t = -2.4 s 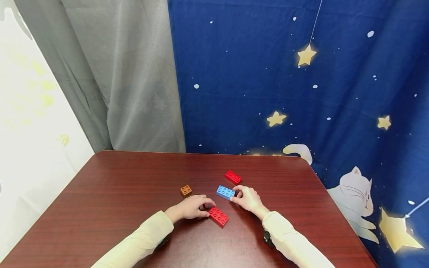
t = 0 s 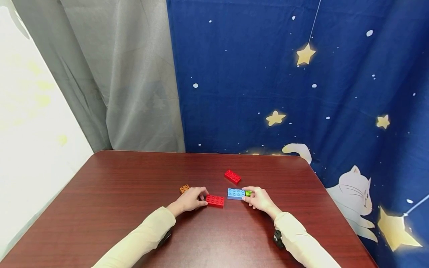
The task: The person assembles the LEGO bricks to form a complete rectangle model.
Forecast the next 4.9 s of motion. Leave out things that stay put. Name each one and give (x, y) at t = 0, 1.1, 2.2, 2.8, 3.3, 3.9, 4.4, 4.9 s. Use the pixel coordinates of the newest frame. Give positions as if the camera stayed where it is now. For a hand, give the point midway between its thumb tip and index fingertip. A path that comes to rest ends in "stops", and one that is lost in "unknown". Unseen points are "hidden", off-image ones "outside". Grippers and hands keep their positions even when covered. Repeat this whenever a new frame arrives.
right hand: (238, 195) (239, 197) (238, 198) (237, 193) (236, 186) (236, 181) stops

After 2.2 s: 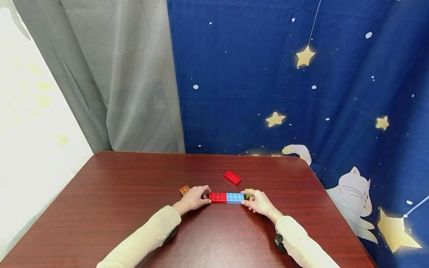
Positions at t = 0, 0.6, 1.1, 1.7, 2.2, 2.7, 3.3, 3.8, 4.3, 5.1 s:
right hand: (238, 199) (237, 194) (236, 187) (236, 182) (237, 181) (236, 180) (234, 182) (234, 182) (235, 182) (238, 182)

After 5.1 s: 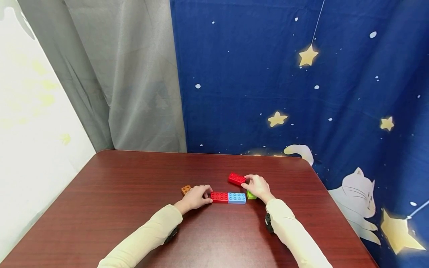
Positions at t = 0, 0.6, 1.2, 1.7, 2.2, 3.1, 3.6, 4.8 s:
red rectangular LEGO brick: (237, 179) (240, 182) (241, 184) (241, 186) (239, 189) (230, 195) stops
right hand: (240, 182) (243, 184) (244, 186) (245, 188) (242, 191) (232, 196) stops

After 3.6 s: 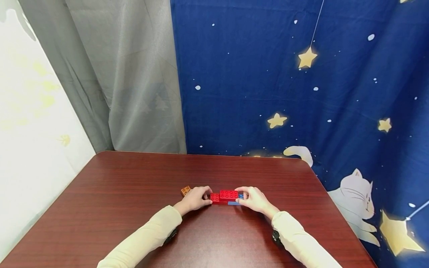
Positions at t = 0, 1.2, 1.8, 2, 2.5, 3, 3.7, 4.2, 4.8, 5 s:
left hand: (208, 199) (220, 196) stops

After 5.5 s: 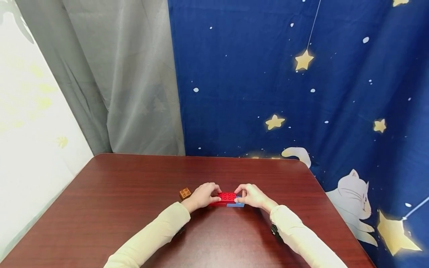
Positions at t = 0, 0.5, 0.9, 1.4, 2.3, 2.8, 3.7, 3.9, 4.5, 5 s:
right hand: (231, 198) (231, 198) (231, 198) (232, 197) (247, 194) (246, 196) (245, 198) (246, 198) (245, 199) (240, 200)

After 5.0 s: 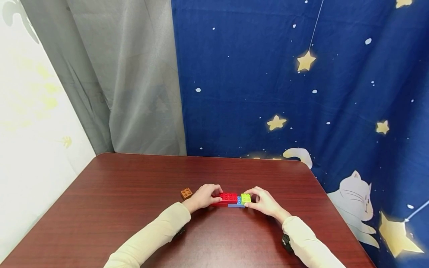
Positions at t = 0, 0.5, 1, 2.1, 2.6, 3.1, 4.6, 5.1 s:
right hand: (241, 201) (237, 200) (237, 200) (237, 200) (239, 198) (240, 199) (231, 198) (231, 198)

